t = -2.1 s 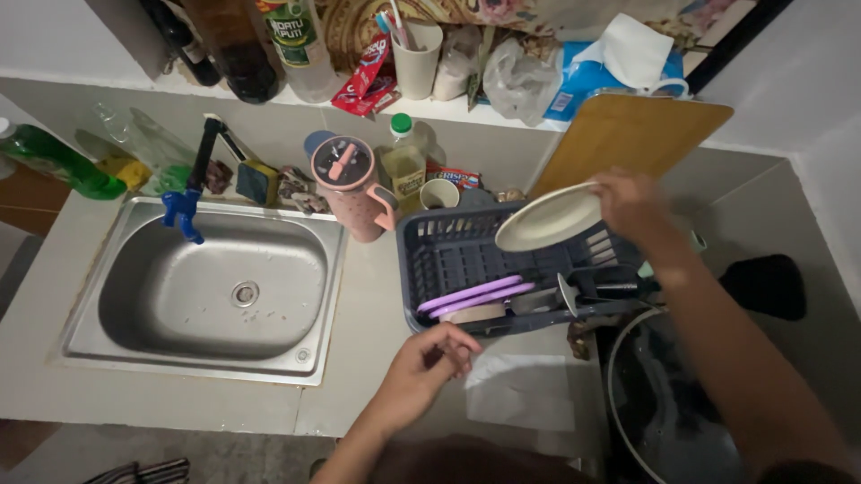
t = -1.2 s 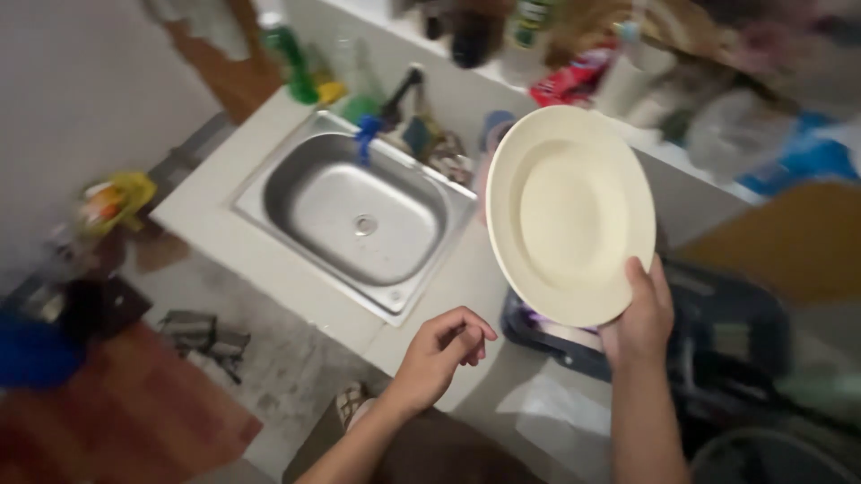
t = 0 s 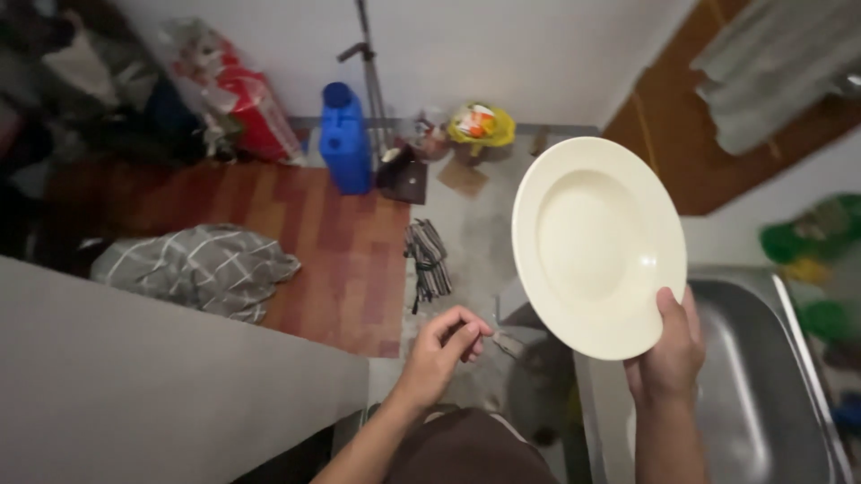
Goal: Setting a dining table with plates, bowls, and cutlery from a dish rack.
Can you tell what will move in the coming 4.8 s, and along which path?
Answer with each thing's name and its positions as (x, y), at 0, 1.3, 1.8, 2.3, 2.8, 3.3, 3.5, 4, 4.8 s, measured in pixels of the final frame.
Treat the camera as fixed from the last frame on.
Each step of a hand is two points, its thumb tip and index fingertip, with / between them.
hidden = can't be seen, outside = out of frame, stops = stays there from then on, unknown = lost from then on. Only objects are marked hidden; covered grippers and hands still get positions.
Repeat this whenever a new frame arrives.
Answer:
cream dinner plate: (599, 247) (319, 22) outside outside outside outside outside outside outside
left hand: (476, 325)/(486, 335) (259, 99)/(272, 100) (155, 43)/(170, 47) outside outside outside outside outside outside
right hand: (666, 293)/(656, 263) outside outside outside outside outside outside outside outside

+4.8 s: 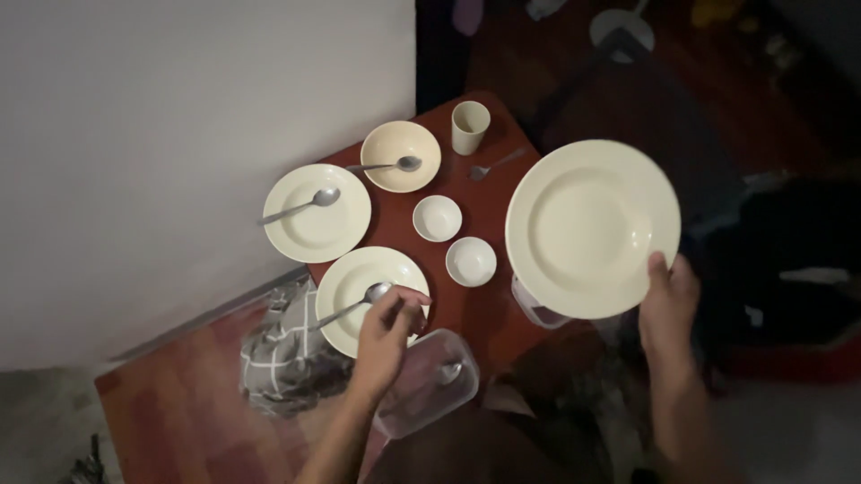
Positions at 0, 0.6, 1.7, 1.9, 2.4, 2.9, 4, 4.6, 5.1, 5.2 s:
cream dinner plate: (592, 229) (596, 150) (523, 191) stops
metal fork: (536, 229) (536, 229) hidden hidden hidden (578, 207) (572, 215) (631, 185) (537, 196) (536, 199)
left hand: (416, 299)/(428, 307) (573, 232)/(576, 236) (552, 261)/(554, 263) (551, 259)/(554, 260) (549, 259)/(552, 262) (559, 255)/(561, 259) (554, 264)/(558, 267) (557, 248)/(560, 253) (539, 270)/(542, 273) (538, 274)/(540, 276)
right hand: (657, 254)/(647, 248) (641, 141)/(635, 147) (549, 169)/(550, 175) (547, 173)/(549, 176) (571, 179)/(565, 177) (573, 214)/(571, 199) (582, 210)/(577, 205) (655, 161)/(645, 166) (574, 175)/(569, 178) (571, 177)/(565, 179)

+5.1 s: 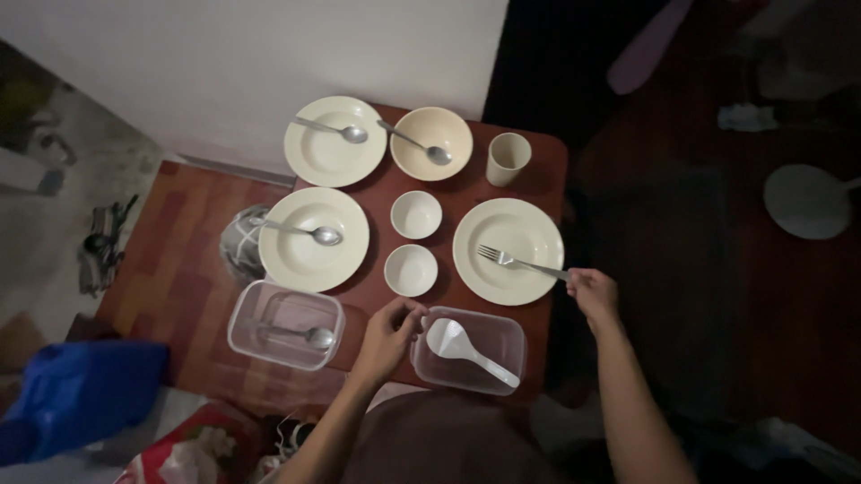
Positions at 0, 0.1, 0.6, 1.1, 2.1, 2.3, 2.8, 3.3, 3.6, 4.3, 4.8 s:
metal spoon: hidden hidden hidden hidden (548, 207) (547, 206) (513, 196) (526, 200) (533, 231) (527, 232) (523, 232)
left hand: (419, 310)/(423, 315) (415, 312)/(420, 317) (421, 310)/(425, 315) (436, 312)/(438, 318) (440, 306)/(444, 313) (438, 306)/(442, 314) (430, 305)/(435, 312) (436, 298)/(439, 307) (440, 301)/(445, 307) (428, 314)/(433, 321) (401, 315)/(406, 321)
right hand: (574, 273)/(570, 271) (572, 272)/(566, 271) (567, 275)/(564, 274) (581, 237)/(580, 226) (545, 212)/(546, 206) (545, 213)/(547, 207) (548, 203)/(545, 200) (568, 199)/(565, 201) (571, 232)/(565, 233) (560, 235)/(565, 229) (567, 227)/(579, 219)

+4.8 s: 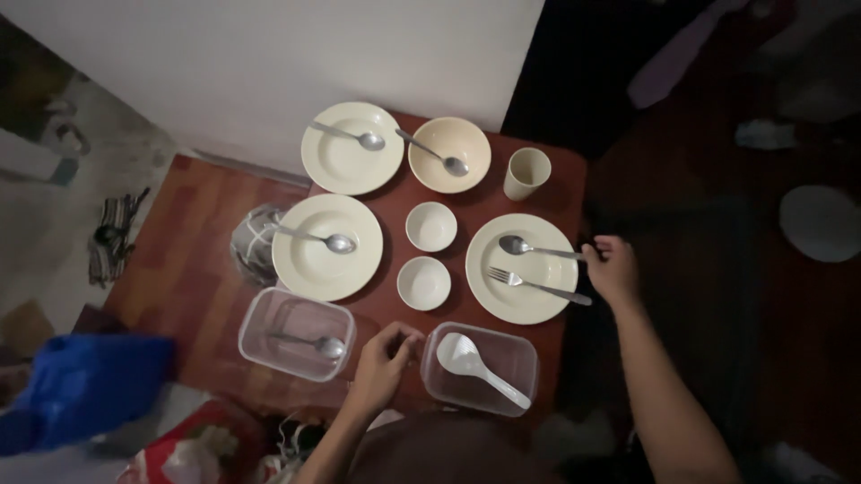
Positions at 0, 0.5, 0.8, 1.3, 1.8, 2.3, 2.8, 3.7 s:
left hand: (415, 336)/(420, 341) (343, 335)/(329, 342) (302, 338)/(309, 339) (294, 339)/(315, 333) (322, 360)/(345, 351) (325, 369)/(351, 360) (334, 369)/(357, 366) (325, 366)/(344, 362)
right hand: (584, 247)/(597, 239) (502, 307)/(493, 309) (399, 346)/(379, 348) (362, 347)/(344, 345) (377, 364)/(359, 353) (389, 367)/(371, 356) (394, 371)/(377, 359) (376, 368)/(363, 356)

